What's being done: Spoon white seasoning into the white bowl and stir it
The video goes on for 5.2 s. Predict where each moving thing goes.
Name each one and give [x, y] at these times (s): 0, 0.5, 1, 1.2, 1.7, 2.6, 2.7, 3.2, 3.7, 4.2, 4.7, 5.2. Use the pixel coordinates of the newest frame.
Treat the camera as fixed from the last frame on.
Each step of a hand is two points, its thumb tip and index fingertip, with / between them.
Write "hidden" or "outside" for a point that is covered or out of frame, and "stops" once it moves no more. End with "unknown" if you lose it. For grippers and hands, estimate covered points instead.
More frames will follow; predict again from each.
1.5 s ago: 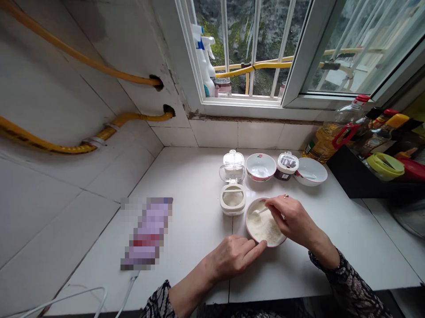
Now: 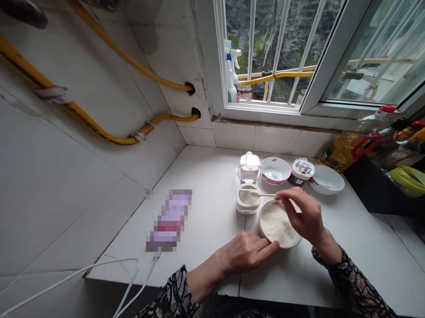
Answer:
small white plastic spoon: [262, 194] [280, 208] [275, 215] [278, 213] [280, 204] [277, 204] [280, 209] [278, 213] [279, 212] [271, 195] [273, 201] [278, 218]
right hand: [282, 198]/[274, 197] [292, 199]/[287, 200] [281, 208]/[277, 212] [286, 205]/[282, 208] [294, 196]/[292, 197] [293, 201]/[290, 202] [293, 205]/[289, 206] [290, 207]/[287, 209] [295, 203]/[292, 203] [288, 193]/[286, 192] [291, 199]/[286, 201] [286, 211]/[282, 215]

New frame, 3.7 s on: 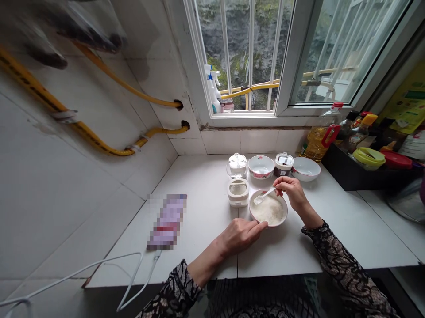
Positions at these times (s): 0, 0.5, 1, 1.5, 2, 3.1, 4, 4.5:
small white plastic spoon: [264, 196] [255, 182] [257, 186] [264, 202] [266, 196] [264, 194] [264, 199] [255, 183]
right hand: [277, 186]/[274, 187] [268, 178]/[267, 178] [271, 182]/[267, 184] [270, 194]/[267, 198] [278, 186]/[276, 187] [275, 186]/[272, 188] [276, 188]/[273, 190] [267, 179]/[265, 180]

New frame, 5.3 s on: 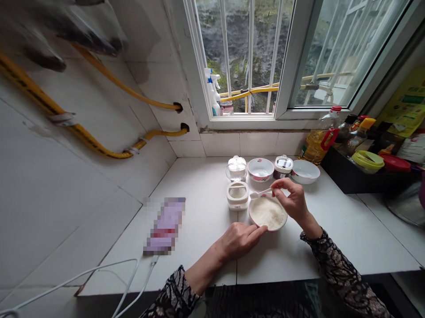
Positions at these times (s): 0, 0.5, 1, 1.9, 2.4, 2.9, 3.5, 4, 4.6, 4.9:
small white plastic spoon: [260, 193] [265, 207] [265, 203] [249, 188] [265, 197] [263, 207] [264, 204] [251, 184] [267, 197] [262, 207]
right hand: [274, 188]/[271, 190] [273, 202]/[269, 205] [278, 193]/[275, 193] [263, 187]/[259, 190] [274, 191]/[271, 194] [270, 201]/[268, 206] [276, 193]/[273, 195] [265, 184]/[262, 185] [276, 191]/[272, 196] [268, 200]/[267, 206]

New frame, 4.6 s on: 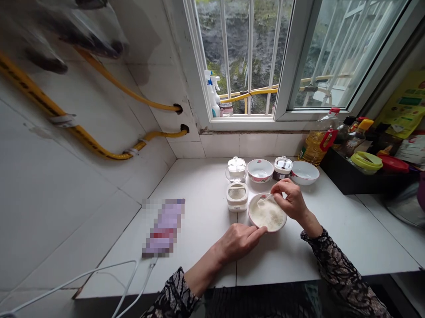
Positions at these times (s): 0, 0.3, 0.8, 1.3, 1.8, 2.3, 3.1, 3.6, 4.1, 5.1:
small white plastic spoon: [266, 198] [262, 208] [264, 203] [263, 196] [245, 194] [263, 210] [263, 205] [263, 200] [244, 196] [266, 212]
right hand: [276, 192]/[272, 197] [268, 201]/[267, 207] [275, 194]/[273, 196] [278, 187]/[275, 189] [257, 196]/[250, 200] [271, 203]/[269, 209] [273, 196]/[271, 198] [277, 190]/[274, 192] [255, 196]/[249, 200] [274, 204]/[271, 210]

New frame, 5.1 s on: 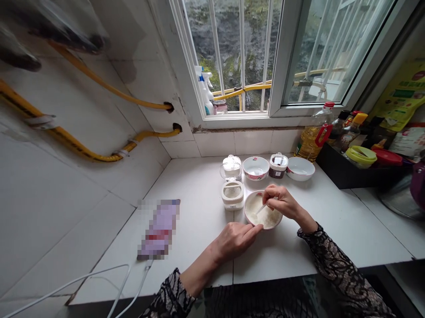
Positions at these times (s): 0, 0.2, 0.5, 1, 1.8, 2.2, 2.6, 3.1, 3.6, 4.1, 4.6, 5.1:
small white plastic spoon: [261, 209] [261, 205] [261, 203] [258, 191] [259, 192] [257, 199] [256, 205] [257, 201] [260, 208] [262, 205] stops
right hand: [270, 201]/[267, 208] [271, 196]/[269, 199] [274, 192]/[271, 195] [273, 184]/[270, 186] [273, 186]/[269, 191] [268, 193]/[264, 199] [266, 198]/[262, 202] [265, 195]/[261, 201] [266, 199]/[263, 205] [271, 194]/[268, 197] stops

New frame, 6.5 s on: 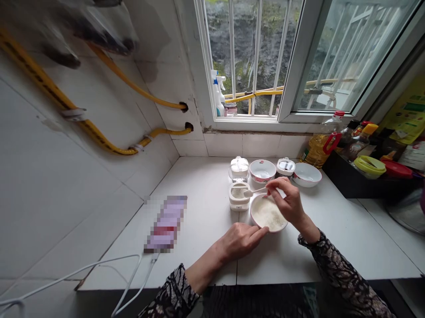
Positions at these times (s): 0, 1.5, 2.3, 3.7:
small white plastic spoon: [256, 192] [268, 196] [260, 188] [264, 207]
right hand: [271, 186]/[268, 190] [279, 188]/[279, 190] [279, 188]/[273, 183] [276, 202]/[272, 204]

